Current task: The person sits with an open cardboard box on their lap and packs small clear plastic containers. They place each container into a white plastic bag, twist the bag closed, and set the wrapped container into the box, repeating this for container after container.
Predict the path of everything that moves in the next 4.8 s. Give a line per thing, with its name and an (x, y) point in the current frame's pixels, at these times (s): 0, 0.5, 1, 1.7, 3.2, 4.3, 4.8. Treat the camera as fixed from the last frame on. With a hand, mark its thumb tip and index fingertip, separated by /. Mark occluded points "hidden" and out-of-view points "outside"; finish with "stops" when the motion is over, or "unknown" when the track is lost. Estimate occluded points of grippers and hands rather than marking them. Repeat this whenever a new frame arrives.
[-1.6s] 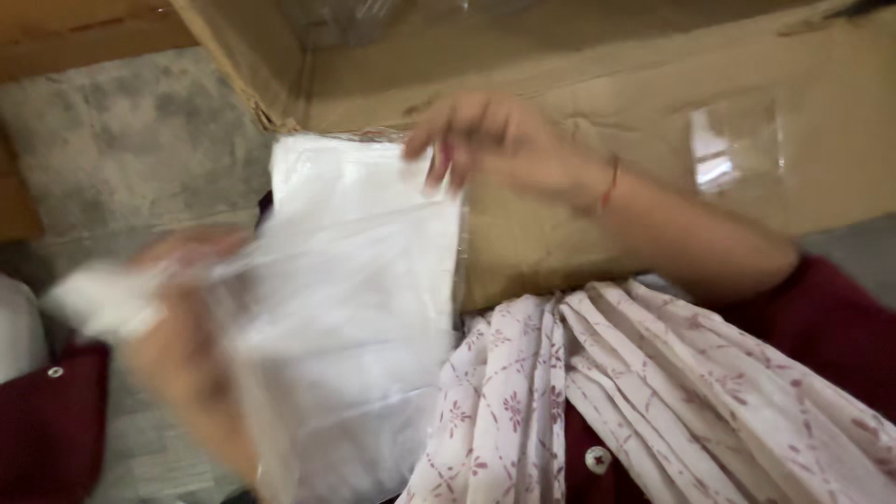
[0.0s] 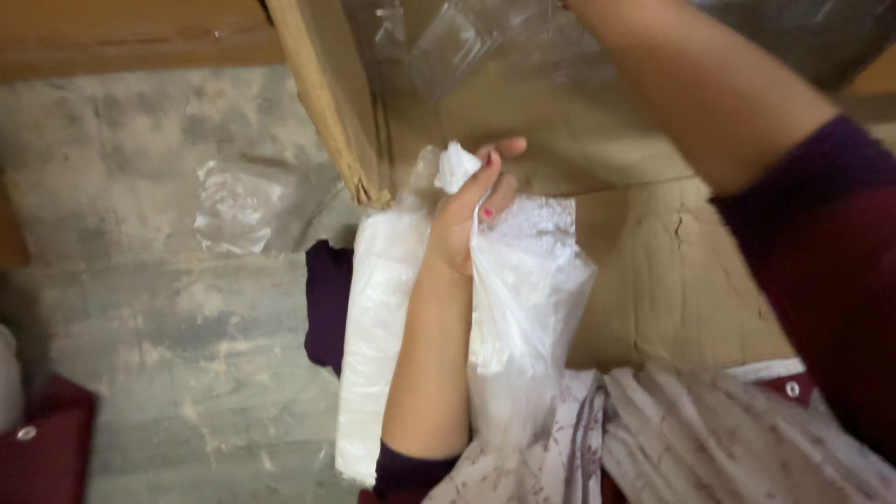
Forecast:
bunch of white plastic bags: (518, 301) (517, 299) (506, 297) (492, 292) (479, 287) (641, 444) (595, 405)
clear plastic container: hidden hidden outside (624, 214) (701, 141) (737, 276) (737, 276)
clear plastic container: hidden hidden hidden (656, 249) (712, 279) stops
left hand: (489, 162)/(516, 152) (485, 171)/(515, 163) (470, 161)/(498, 151) (451, 147)/(483, 133) (437, 132)/(470, 113) (701, 399)/(670, 306) (624, 330)/(604, 296)

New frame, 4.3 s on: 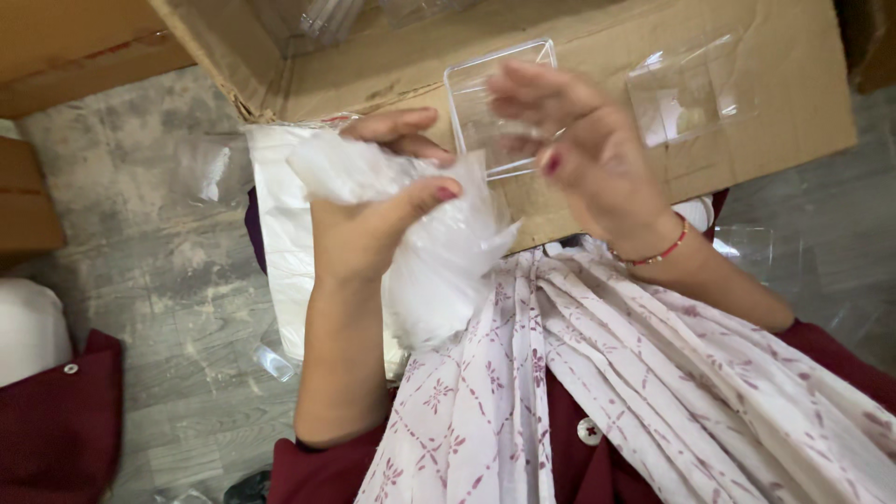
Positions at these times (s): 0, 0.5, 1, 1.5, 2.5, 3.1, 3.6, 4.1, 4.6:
bunch of white plastic bags: (427, 238) (434, 245) (442, 243) (368, 310) (408, 303) (116, 402) (205, 330) (439, 229) (447, 239)
clear plastic container: (504, 105) (504, 105) (504, 105) (504, 105) (467, 238) (202, 334) hidden hidden hidden
thin translucent plastic bag: hidden hidden (484, 179) (485, 220) (465, 231) (182, 344) (196, 298) (215, 235) (215, 235)
thin translucent plastic bag: hidden hidden hidden hidden hidden hidden hidden (504, 145) (502, 179)
left hand: (453, 186)/(426, 123) (434, 171)/(424, 153) (450, 175)/(425, 147) (360, 224)/(370, 226) (394, 141)/(402, 135) (80, 324)/(75, 342) (221, 275)/(210, 230) (449, 122)/(449, 82) (448, 141)/(450, 139)
right hand: (536, 144)/(534, 115) (521, 162)/(515, 155) (526, 153)/(522, 162) (601, 146)/(586, 145) (531, 162)/(495, 157) (519, 175)/(519, 105) (496, 196)/(488, 103) (547, 140)/(550, 117) (567, 127)/(558, 149)

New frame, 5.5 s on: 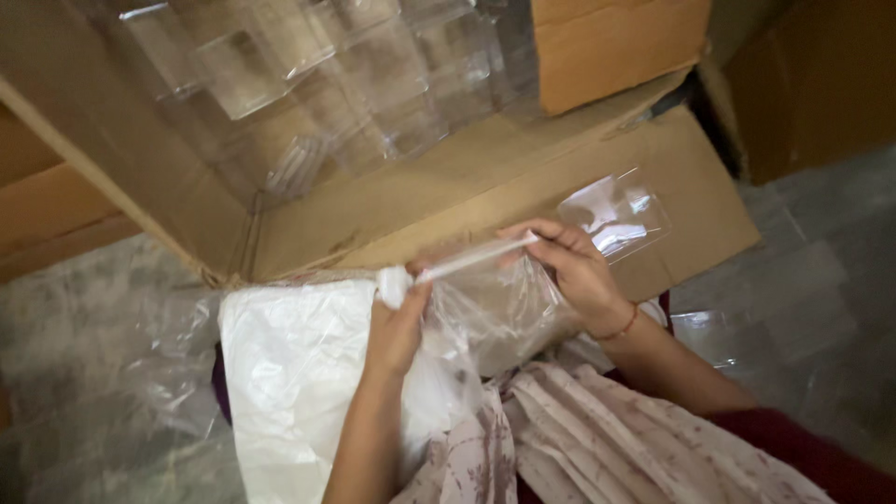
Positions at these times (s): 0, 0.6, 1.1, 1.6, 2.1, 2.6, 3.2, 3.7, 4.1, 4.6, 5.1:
bunch of white plastic bags: (434, 385) (351, 431) (2, 464) (113, 449) (237, 432) (252, 440) (170, 473) (344, 399) (377, 344) (424, 363) (437, 363)
clear plastic container: (497, 308) (459, 488) hidden hidden hidden hidden hidden hidden hidden hidden hidden
clear plastic container: hidden hidden hidden hidden (459, 68) (458, 141) (455, 278) stops
thin translucent plastic bag: (493, 301) (443, 442) hidden hidden hidden hidden hidden hidden hidden hidden hidden
left hand: (422, 288)/(423, 277) (311, 336)/(314, 330) (70, 426)/(58, 387) (130, 367)/(158, 325) (228, 394)/(191, 362) (321, 348)/(290, 313) (249, 386)/(230, 368) (180, 352)/(219, 305) (360, 292)/(334, 239) (412, 272)/(390, 240) (416, 269)/(384, 241)
right hand: (527, 246)/(504, 233) (482, 324)/(460, 320) (431, 99)/(476, 20) (403, 92)/(480, 3) (421, 45)/outside unknown

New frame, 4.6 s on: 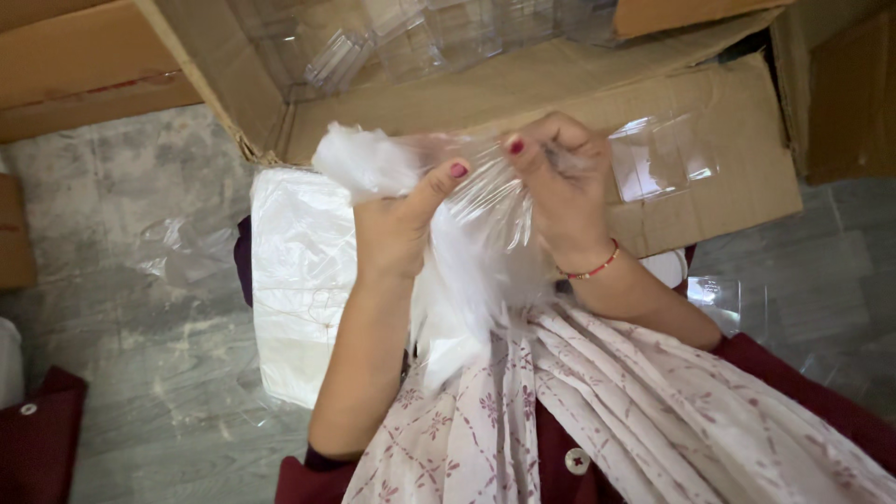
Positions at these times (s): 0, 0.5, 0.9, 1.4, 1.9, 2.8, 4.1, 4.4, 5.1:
bunch of white plastic bags: (448, 259) (458, 266) (453, 269) (363, 327) (439, 308) (57, 371) (347, 299) stops
clear plastic container: (492, 185) (492, 185) (492, 185) (492, 185) (500, 229) (204, 330) (186, 348) stops
thin translucent plastic bag: (497, 203) (507, 213) (508, 216) (479, 277) (495, 230) (163, 341) (200, 366) stops
left hand: (453, 166)/(433, 135) (454, 168)/(425, 139) (442, 158)/(426, 137) (389, 270)/(382, 250) (436, 195)/(437, 174) (42, 348)/(41, 353) (353, 238)/(384, 232) stops
right hand: (513, 140)/(511, 151) (533, 146)/(529, 143) (550, 145)/(540, 175) (568, 232)/(556, 219) (553, 172)/(534, 156) (391, 109)/(380, 78) (389, 91)/(379, 52) (412, 102)/(388, 42) (376, 33)/(367, 41)

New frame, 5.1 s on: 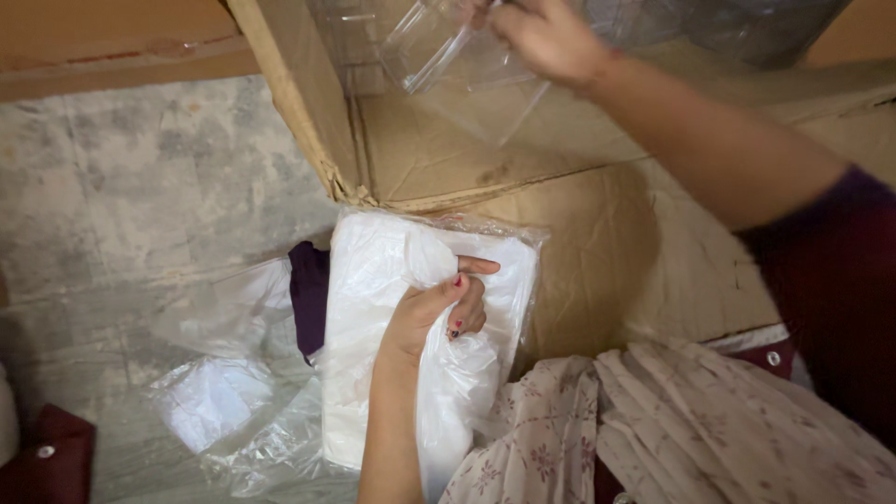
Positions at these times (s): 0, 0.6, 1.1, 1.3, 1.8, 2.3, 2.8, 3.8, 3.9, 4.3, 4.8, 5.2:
bunch of white plastic bags: (451, 364) (448, 360) (501, 374) (511, 370) (489, 347) (490, 329) (524, 362) (550, 348) (569, 330) (606, 330) (630, 352) (614, 333)
clear plastic container: (483, 84) (440, 130) (514, 248) (545, 262) (529, 245) (582, 264) (605, 276) (643, 199) stops
clear plastic container lid: hidden hidden (662, 254) (660, 210) (703, 220) (672, 251) (613, 257) hidden hidden hidden hidden hidden
left hand: (459, 281)/(493, 270) (416, 271)/(477, 239) (502, 274)/(514, 207) (540, 271)/(543, 208) (498, 254)/(497, 217) (511, 268)/(485, 238) (568, 311)/(535, 251) (583, 309)/(580, 246) (568, 289)/(563, 221) (611, 276)/(568, 233) (674, 306)/(626, 270) (655, 264)/(618, 219)
right hand: (485, 9)/(464, 15) (461, 88)/(453, 106) (630, 219)/(617, 186) (604, 245)/(639, 158) (756, 222)/(680, 132) (695, 278)/(641, 181) (678, 292)/(604, 199) (592, 273)/(585, 256) (656, 247)/(662, 243) (685, 255)/(680, 237) (699, 251)/(686, 233) (712, 228)/(690, 221)

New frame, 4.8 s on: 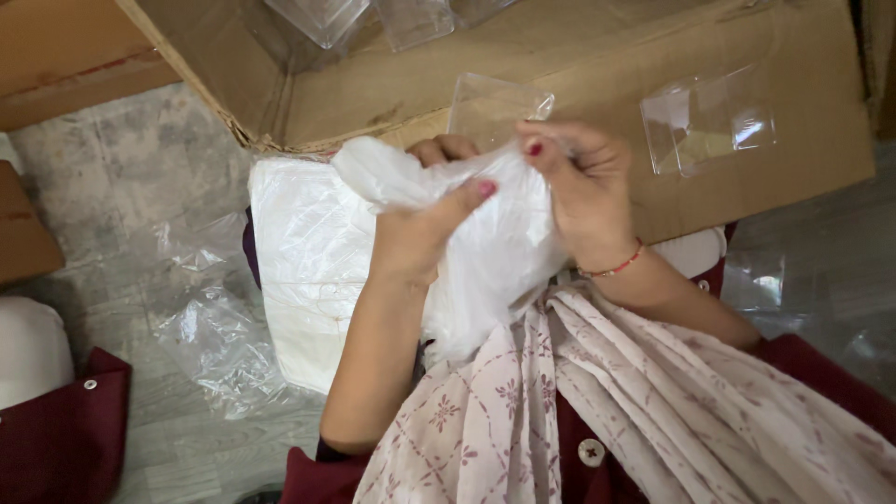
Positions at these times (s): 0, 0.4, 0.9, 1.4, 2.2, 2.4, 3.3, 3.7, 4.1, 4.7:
bunch of white plastic bags: (476, 245) (479, 237) (461, 252) (361, 205) (370, 307) (329, 300) (211, 344) (197, 385) (450, 210) (467, 217)
clear plastic container: (500, 115) (500, 115) (500, 115) (499, 173) (418, 258) (374, 364) hidden hidden hidden hidden
clear plastic container: hidden hidden hidden hidden hidden outside (365, 34) (493, 146) (489, 123) (489, 123)
thin translucent plastic bag: hidden (517, 177) (512, 189) (498, 187) (419, 258) (377, 326) hidden hidden hidden hidden
left hand: (489, 191)/(455, 168) (486, 162)/(468, 132) (465, 148)/(477, 161) (446, 91)/(424, 67) (368, 168)/(377, 159) (266, 225)/(287, 216) (166, 270)/(138, 265) (123, 327)/(108, 300) (418, 127)/(419, 98) (435, 145)/(418, 131)
right hand: (531, 148)/(524, 135) (554, 129)/(541, 127) (583, 109)/(569, 164) (566, 97)/(577, 100) (490, 188)/(456, 194) (423, 192)/(409, 201) (365, 18)/outside (503, 127)/(513, 77) (512, 142)/(514, 102) (541, 117)/(540, 120)

